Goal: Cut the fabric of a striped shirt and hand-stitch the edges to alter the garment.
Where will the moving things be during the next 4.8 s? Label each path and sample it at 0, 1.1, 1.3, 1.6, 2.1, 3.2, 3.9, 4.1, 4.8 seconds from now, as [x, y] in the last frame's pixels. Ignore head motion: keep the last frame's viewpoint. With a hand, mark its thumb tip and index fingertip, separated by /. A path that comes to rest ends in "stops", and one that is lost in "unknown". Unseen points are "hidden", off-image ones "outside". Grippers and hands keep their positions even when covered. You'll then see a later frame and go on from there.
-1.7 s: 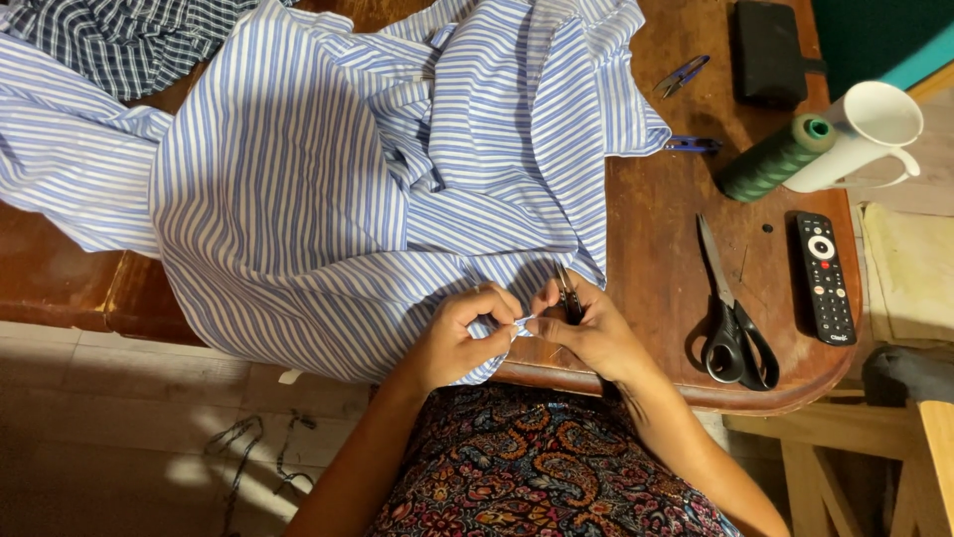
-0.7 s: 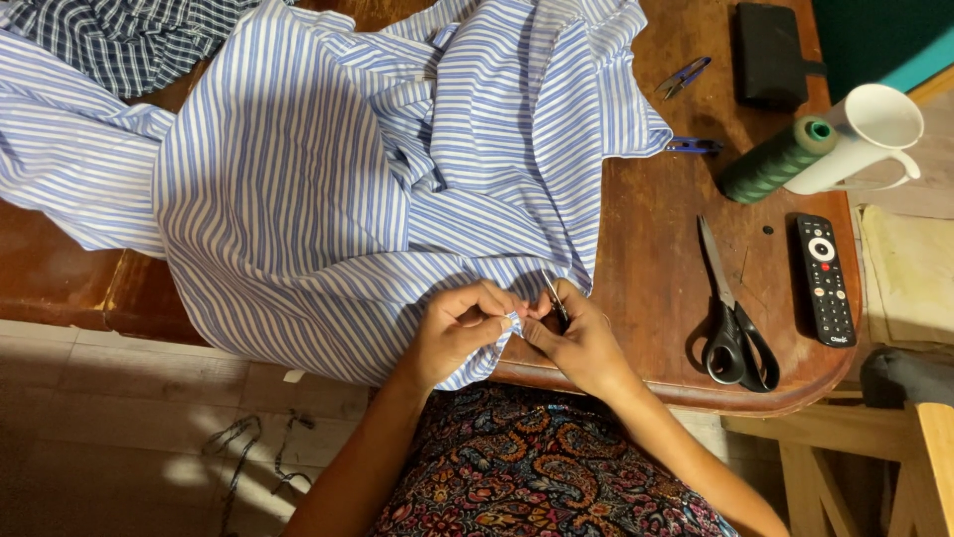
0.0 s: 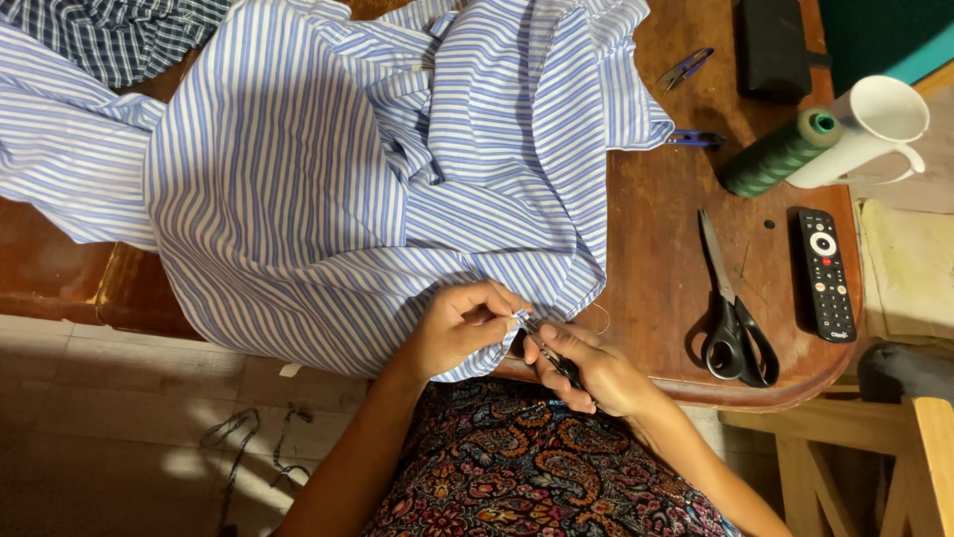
black metal thread snips: [549, 352] [547, 349] [548, 350] [548, 350] [547, 349] [547, 350] [545, 349] [545, 349] [568, 302]
left hand: [516, 324]/[517, 316] [516, 323]/[516, 317] [516, 323]/[515, 317] [517, 325]/[519, 317] [517, 324]/[518, 316] [510, 322]/[508, 316] [508, 324]/[506, 316] [510, 325]/[508, 317] [515, 345]/[511, 343]
right hand: [551, 324]/[531, 358] [545, 325]/[533, 355] [544, 324]/[534, 355] [544, 325]/[533, 356] [542, 325]/[532, 354] [542, 327]/[532, 354] [540, 325]/[531, 352] [539, 324]/[528, 352] [525, 337]/[527, 299]

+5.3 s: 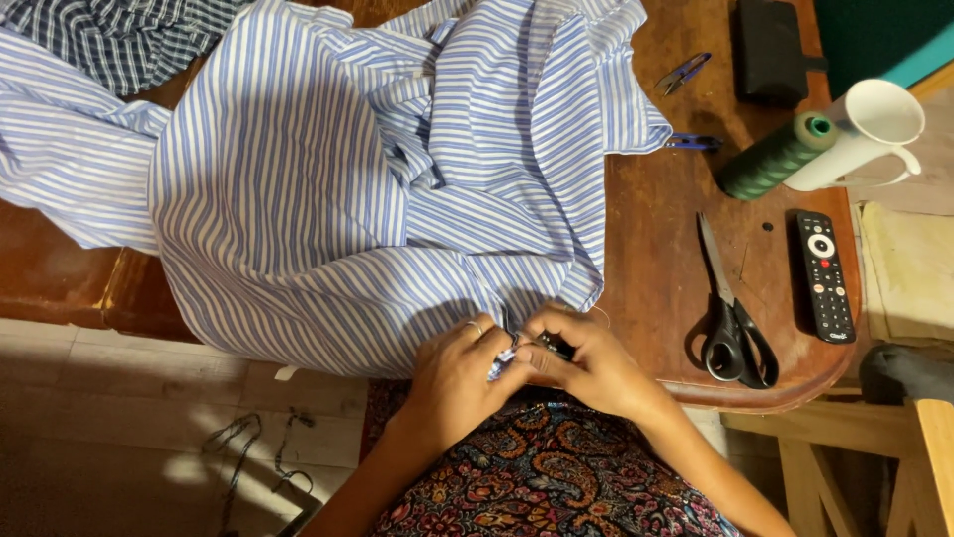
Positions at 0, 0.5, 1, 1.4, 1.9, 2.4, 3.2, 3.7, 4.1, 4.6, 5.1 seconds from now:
black metal thread snips: [549, 343] [610, 303] [662, 269] stops
left hand: [528, 363]/[505, 359] [519, 361]/[508, 358] [506, 363]/[491, 368] [452, 377]/[423, 393] [295, 267]/[257, 279] [458, 334]/[454, 287] [473, 358]/[451, 366] [469, 367]/[463, 365] [505, 369]/[499, 351] [505, 371]/[494, 371] [533, 370]/[526, 362]
right hand: [521, 351]/[521, 344] [617, 285]/[627, 259] [514, 381]/[535, 377] [568, 343]/[585, 342] [641, 263]/[652, 264] [489, 351]/[502, 313] [588, 399]/[581, 354] [589, 407]/[588, 373] [586, 410]/[593, 383] [595, 412]/[606, 391] [598, 413]/[606, 390]

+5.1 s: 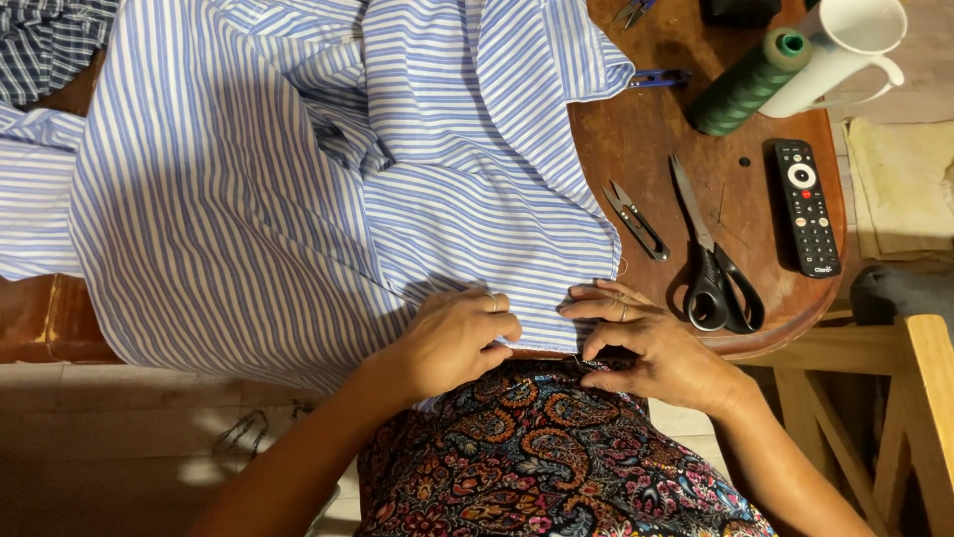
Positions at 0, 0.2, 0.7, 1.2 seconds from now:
left hand: [509, 350]/[501, 344] [507, 344]/[494, 348] [502, 360]/[487, 364] [498, 368]/[490, 388]
right hand: [579, 388]/[586, 363] [579, 388]/[586, 363] [582, 389]/[597, 372] [583, 370]/[599, 342]

